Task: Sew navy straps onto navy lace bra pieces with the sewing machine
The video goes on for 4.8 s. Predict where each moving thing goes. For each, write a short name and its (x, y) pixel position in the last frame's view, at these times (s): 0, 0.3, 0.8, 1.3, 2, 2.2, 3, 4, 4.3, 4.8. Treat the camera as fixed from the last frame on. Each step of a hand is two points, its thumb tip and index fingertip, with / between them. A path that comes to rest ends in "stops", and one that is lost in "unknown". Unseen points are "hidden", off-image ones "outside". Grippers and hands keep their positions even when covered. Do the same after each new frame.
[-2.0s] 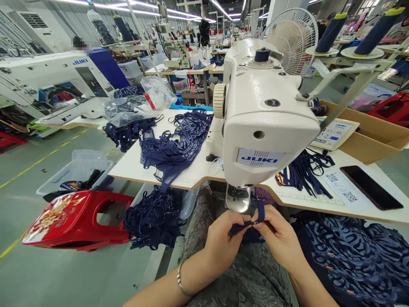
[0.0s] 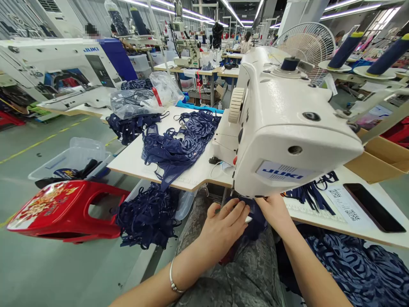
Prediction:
navy lace bra with straps: (253, 222) (254, 216) (255, 217) (254, 217) (252, 216) (249, 215) (203, 234) (240, 238) (246, 237) (244, 256)
left hand: (244, 221)/(249, 210) (246, 219)/(248, 206) (246, 218)/(249, 205) (246, 218)/(248, 206) (246, 220)/(245, 205) (246, 220)/(247, 206) (170, 206)/(168, 209) (239, 238)/(235, 243) (239, 243)/(239, 243) (243, 243)/(240, 237)
right hand: (254, 192)/(252, 194) (254, 190)/(248, 187) (252, 189)/(247, 183) (251, 188)/(247, 181) (257, 189)/(253, 185) (261, 196)/(261, 198) (229, 224)/(217, 240) (249, 216)/(246, 224) (252, 217)/(246, 227) (246, 242)/(234, 235)

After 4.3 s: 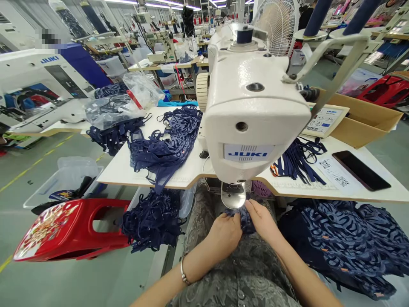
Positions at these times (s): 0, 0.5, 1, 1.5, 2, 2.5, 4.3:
navy lace bra with straps: (243, 222) (241, 238) (243, 217) (245, 213) (248, 212) (249, 213) (238, 205)
left hand: (238, 229)/(237, 228) (237, 228)/(235, 223) (227, 210)/(239, 201) (227, 201)/(235, 190) (227, 201)/(236, 190) (228, 201)/(234, 190) (236, 219)/(243, 202)
right hand: (245, 203)/(241, 213) (239, 227)/(228, 222) (243, 195)/(239, 191) (243, 182)/(243, 179) (243, 181)/(244, 181) (243, 183)/(247, 189) (243, 190)/(247, 194)

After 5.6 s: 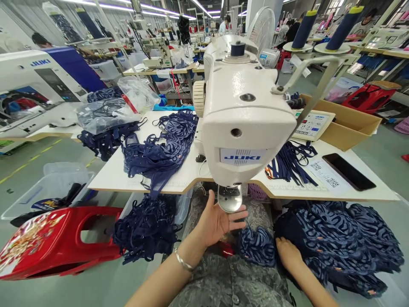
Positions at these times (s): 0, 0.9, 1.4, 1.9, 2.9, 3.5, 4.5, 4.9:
navy lace bra with straps: (257, 246) (246, 242) (263, 251) stops
small metal bobbin case: hidden hidden (231, 214) (239, 224) (240, 232) (244, 238) (240, 234) (238, 232)
left hand: (214, 191)/(240, 201) (224, 207)/(226, 201) (236, 212)/(234, 215) (241, 231)/(243, 233) (239, 233)/(239, 228) (246, 248)/(241, 238) (240, 239)/(241, 229) (237, 235)/(242, 228)
right hand: (283, 243)/(276, 242) (250, 233)/(244, 234) (252, 226)/(245, 226) (250, 224)/(240, 221) (247, 232)/(242, 224) (249, 229)/(246, 234) (256, 221)/(255, 225) (250, 234)/(245, 234)

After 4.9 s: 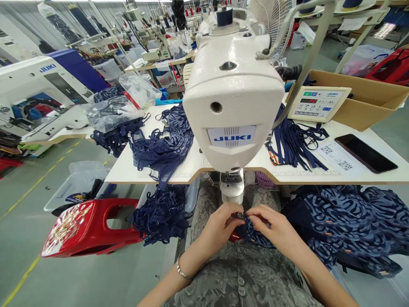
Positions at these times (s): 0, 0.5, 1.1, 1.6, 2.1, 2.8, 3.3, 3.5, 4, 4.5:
small metal bobbin case: (240, 216) (237, 211) (252, 238) (255, 210) (257, 209) (261, 215) (255, 207) (254, 204) stops
orange thread snips: (273, 157) (273, 157) (273, 157) (269, 155) (284, 185) (278, 188) (289, 164) stops
left hand: (239, 219)/(244, 212) (238, 214)/(244, 207) (258, 243)/(262, 247) (256, 208)/(259, 203) (259, 204)/(257, 189) (261, 208)/(259, 192) (257, 205)/(256, 195) (259, 207)/(256, 203) (259, 208)/(253, 209) (248, 202)/(253, 206)
right hand: (252, 218)/(248, 218) (257, 220)/(252, 224) (282, 205)/(279, 209) (266, 156)/(268, 156) (288, 190)/(279, 180) (265, 191)/(267, 188) (262, 195)/(261, 197) (256, 205)/(255, 207) (256, 202)/(258, 212) (255, 205)/(258, 216)

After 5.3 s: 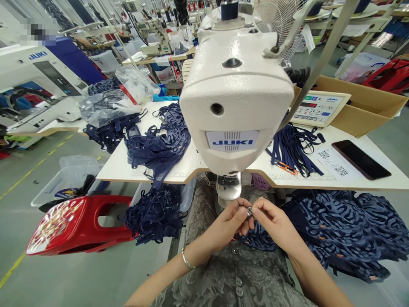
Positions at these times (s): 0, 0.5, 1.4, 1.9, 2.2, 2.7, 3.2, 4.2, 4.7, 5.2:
navy lace bra with straps: (259, 238) (259, 238) (254, 234) (257, 212) (257, 217) (257, 223) (259, 231) (243, 228) (254, 231) (234, 218)
left hand: (247, 208)/(251, 209) (251, 212)/(254, 209) (220, 190)/(223, 196) (213, 185)/(216, 177) (221, 182)/(221, 162) (226, 189)/(232, 186) (250, 227)/(246, 217) (227, 209)/(224, 209) (250, 233)/(253, 214) (234, 232)/(236, 241)
right hand: (253, 209)/(255, 221) (253, 209)/(252, 212) (253, 220)/(260, 226) (270, 220)/(278, 231) (274, 222)/(281, 234) (277, 226)/(274, 235) (280, 218)/(269, 210) (260, 228)/(262, 229) (250, 227)/(252, 232) (257, 221)/(241, 217)

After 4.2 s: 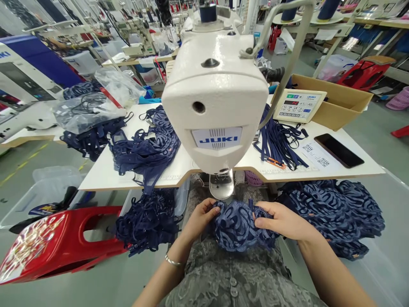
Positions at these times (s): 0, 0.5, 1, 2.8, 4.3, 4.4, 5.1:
navy lace bra with straps: (238, 225) (247, 227) (227, 216) (230, 203) (231, 200) stops
left hand: (221, 208)/(218, 209) (244, 228)/(246, 210) (229, 229)/(231, 238) (219, 195)/(224, 184) stops
right hand: (253, 222)/(255, 223) (244, 223)/(246, 228) (251, 216)/(235, 213) (230, 173)/(231, 171) (231, 173)/(233, 176) stops

